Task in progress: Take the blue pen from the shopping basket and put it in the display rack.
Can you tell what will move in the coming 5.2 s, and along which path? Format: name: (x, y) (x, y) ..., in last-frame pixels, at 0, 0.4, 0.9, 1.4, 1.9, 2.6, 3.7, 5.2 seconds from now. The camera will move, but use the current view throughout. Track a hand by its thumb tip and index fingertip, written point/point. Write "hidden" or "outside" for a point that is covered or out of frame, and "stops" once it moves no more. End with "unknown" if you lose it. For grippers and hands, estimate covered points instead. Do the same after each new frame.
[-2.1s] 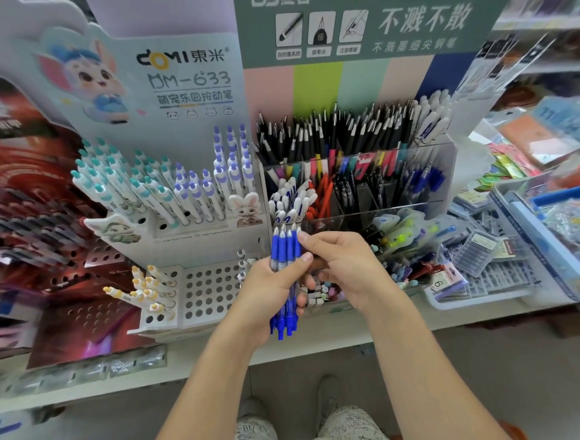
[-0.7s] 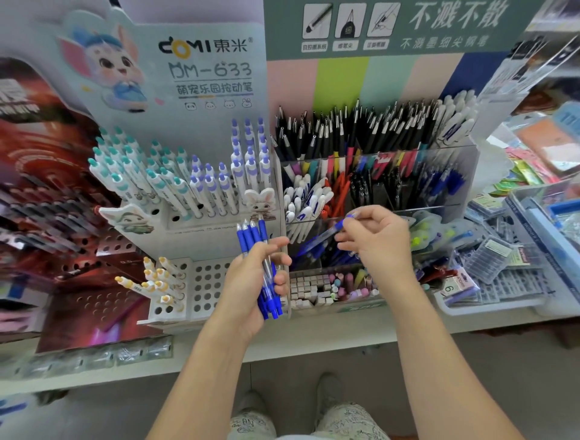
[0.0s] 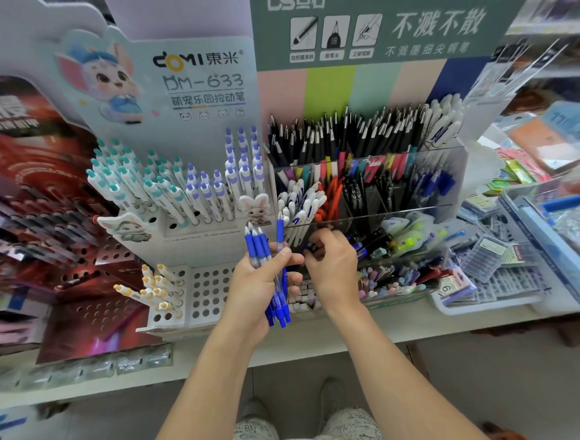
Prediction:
bunch of blue pens: (269, 275) (276, 287) (273, 286) (257, 285) (262, 282) (266, 282) (276, 283) (277, 283)
blue pen: (282, 259) (297, 264) (302, 267) (313, 250) (308, 250) hidden hidden hidden
left hand: (290, 248)/(288, 246) (304, 264)/(304, 259) (294, 255)/(304, 259) (266, 254)/(270, 266) (278, 256)/(279, 256) (283, 255)/(283, 258) (289, 251)/(299, 260) (294, 256)/(305, 257)
right hand: (307, 252)/(310, 242) (307, 228)/(302, 254) (315, 232)/(308, 236) (338, 237)/(339, 232) (313, 249)/(315, 243) (289, 260)/(296, 248) (331, 222)/(322, 236) (311, 243)/(308, 248)

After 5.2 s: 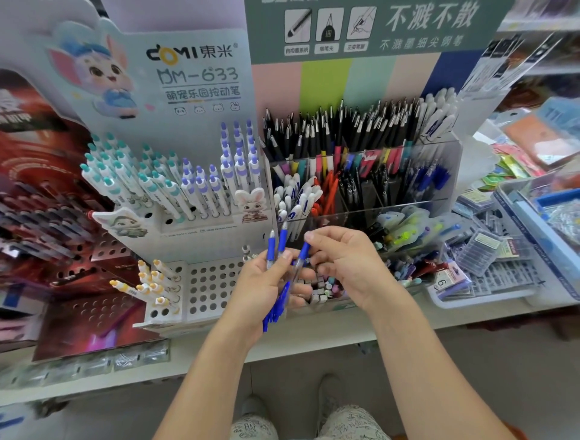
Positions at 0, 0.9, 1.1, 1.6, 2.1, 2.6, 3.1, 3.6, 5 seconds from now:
bunch of blue pens: (274, 277) (253, 268) (255, 268) (256, 268) hidden hidden hidden hidden hidden
blue pen: (294, 275) (306, 249) hidden hidden hidden hidden hidden hidden hidden
blue pen: hidden hidden hidden hidden (278, 247) (285, 239) (314, 238) (299, 251) hidden
blue pen: hidden hidden hidden hidden (267, 267) (248, 265) (255, 263) (268, 250) (304, 240)
left hand: (290, 250)/(301, 251) (257, 245)/(277, 243) (260, 244)/(280, 242) (261, 242)/(281, 241) (282, 236)/(300, 239) (261, 233)/(283, 236) (257, 242)/(263, 253) (265, 238)/(285, 248) (263, 248)/(274, 246)
right hand: (307, 237)/(304, 242) (296, 244)/(295, 239) (297, 241)/(314, 225) (293, 256)/(290, 241) (291, 220)/(283, 225) (301, 212)/(297, 214) (330, 227)/(330, 222) (300, 244)/(307, 245) (311, 226)/(309, 217)

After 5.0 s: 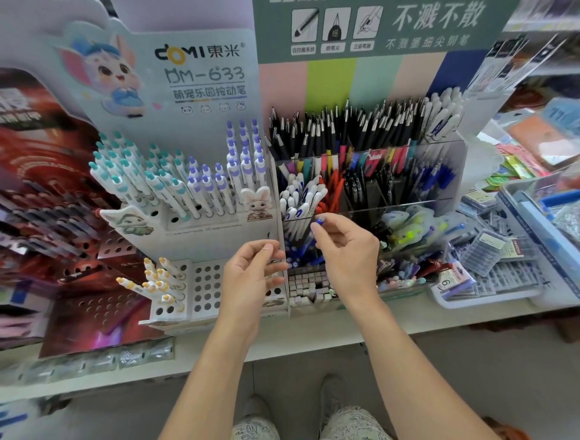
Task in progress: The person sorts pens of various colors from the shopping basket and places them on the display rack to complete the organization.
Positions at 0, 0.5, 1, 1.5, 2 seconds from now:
left hand: (268, 246)/(280, 244) (260, 253)/(271, 252) (259, 256)/(269, 255) (250, 247)/(259, 248) (258, 255)/(268, 253)
right hand: (316, 225)/(315, 216) (325, 228)/(322, 224) (308, 262)/(318, 233) (302, 262)/(317, 233) (295, 276)/(300, 232)

